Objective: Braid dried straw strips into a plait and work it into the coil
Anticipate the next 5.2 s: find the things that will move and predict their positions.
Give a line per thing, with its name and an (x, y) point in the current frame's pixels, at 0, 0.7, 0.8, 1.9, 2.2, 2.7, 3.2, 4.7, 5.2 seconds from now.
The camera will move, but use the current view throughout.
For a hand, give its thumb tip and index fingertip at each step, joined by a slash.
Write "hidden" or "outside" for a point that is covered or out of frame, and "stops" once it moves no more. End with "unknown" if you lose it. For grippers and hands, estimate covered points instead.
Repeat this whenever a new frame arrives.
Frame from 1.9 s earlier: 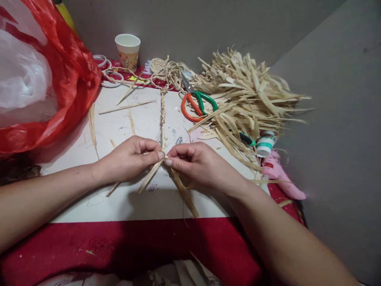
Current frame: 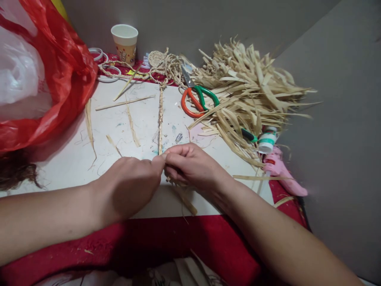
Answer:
left hand: (152, 173)/(152, 176) (172, 195)/(160, 205) (161, 151)/(158, 154) (160, 158)/(153, 169) (160, 160)/(151, 169) (160, 162)/(156, 174) (161, 161)/(154, 173) (173, 157)/(164, 167) (158, 156)/(147, 170)
right hand: (163, 160)/(176, 175) (160, 159)/(174, 171) (162, 156)/(174, 169) (164, 159)/(177, 172) (164, 165)/(171, 178) (166, 164)/(168, 166) (165, 167)/(168, 176) (162, 153)/(176, 166) (164, 162)/(172, 173)

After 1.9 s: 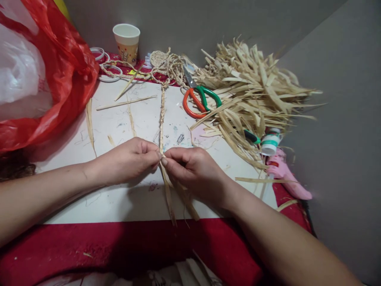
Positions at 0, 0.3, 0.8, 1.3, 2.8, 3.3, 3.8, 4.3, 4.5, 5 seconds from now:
left hand: (162, 159)/(155, 171) (162, 161)/(152, 171) (162, 163)/(157, 175) (162, 162)/(155, 175) (175, 159)/(166, 169) (159, 158)/(148, 171) (150, 181)/(149, 179) (169, 171)/(159, 181) (165, 158)/(166, 157) (162, 163)/(160, 174)
right hand: (165, 161)/(179, 174) (165, 166)/(172, 180) (168, 165)/(170, 168) (166, 168)/(169, 178) (163, 155)/(177, 168) (166, 164)/(173, 175) (162, 160)/(178, 182) (164, 156)/(167, 169) (162, 156)/(167, 170) (160, 166)/(164, 175)

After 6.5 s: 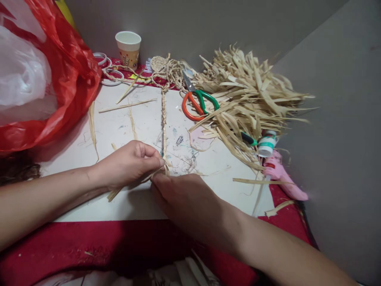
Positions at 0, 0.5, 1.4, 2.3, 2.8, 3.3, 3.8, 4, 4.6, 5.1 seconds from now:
left hand: (166, 166)/(162, 175) (167, 162)/(163, 173) (169, 170)/(164, 174) (156, 181)/(151, 187) (146, 185)/(147, 197) (168, 203)/(159, 211) (163, 169)/(162, 179) (160, 167)/(155, 177) (161, 168)/(153, 176) (161, 165)/(149, 174)
right hand: (162, 190)/(163, 196) (169, 153)/(174, 168) (162, 163)/(179, 178) (163, 168)/(171, 181) (156, 166)/(163, 185) (159, 166)/(162, 178) (159, 171)/(164, 179) (159, 174)/(164, 180) (159, 177)/(166, 182) (162, 172)/(176, 181)

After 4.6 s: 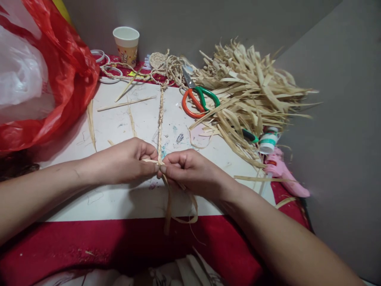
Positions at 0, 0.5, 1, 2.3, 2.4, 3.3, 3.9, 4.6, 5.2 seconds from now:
braided straw plait: (160, 130) (160, 130) (160, 130) (164, 131) (163, 132) (157, 128) (158, 113) (171, 118) (171, 119)
left hand: (161, 167)/(152, 175) (161, 164)/(148, 173) (162, 164)/(152, 173) (167, 165)/(157, 173) (166, 167)/(157, 174) (159, 170)/(153, 176) (148, 137)/(142, 141) (153, 146)/(150, 150) (153, 146)/(150, 151)
right hand: (159, 175)/(166, 180) (162, 170)/(176, 180) (167, 167)/(176, 180) (200, 129)/(200, 145) (218, 119)/(213, 134) (165, 120)/(153, 122) (173, 99)/(166, 95) (161, 85)/(162, 84) (162, 84)/(161, 83)

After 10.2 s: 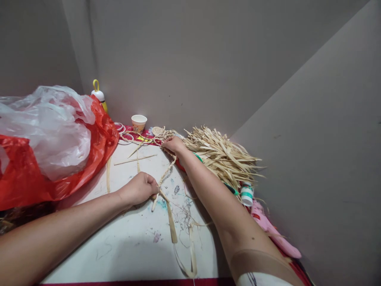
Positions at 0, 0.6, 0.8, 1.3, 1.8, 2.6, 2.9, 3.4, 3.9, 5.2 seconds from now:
braided straw plait: (171, 164) (171, 164) (171, 164) (171, 165) (172, 165) (171, 166) (170, 167) (172, 167) (172, 167) (163, 152)
left hand: (160, 190)/(157, 195) (160, 191)/(157, 196) (159, 191)/(156, 196) (158, 191)/(156, 196) (159, 192)/(157, 197) (159, 192)/(157, 197) (159, 192)/(156, 196) (159, 192)/(156, 197) (159, 192)/(156, 197) (156, 179)/(154, 183)
right hand: (162, 146)/(162, 147) (161, 147)/(161, 144) (162, 147)/(159, 144) (162, 147)/(159, 144) (163, 148)/(158, 145) (164, 148)/(162, 148) (167, 147)/(163, 146) (165, 146)/(163, 146) (164, 145)/(163, 144) (180, 131)/(179, 127)

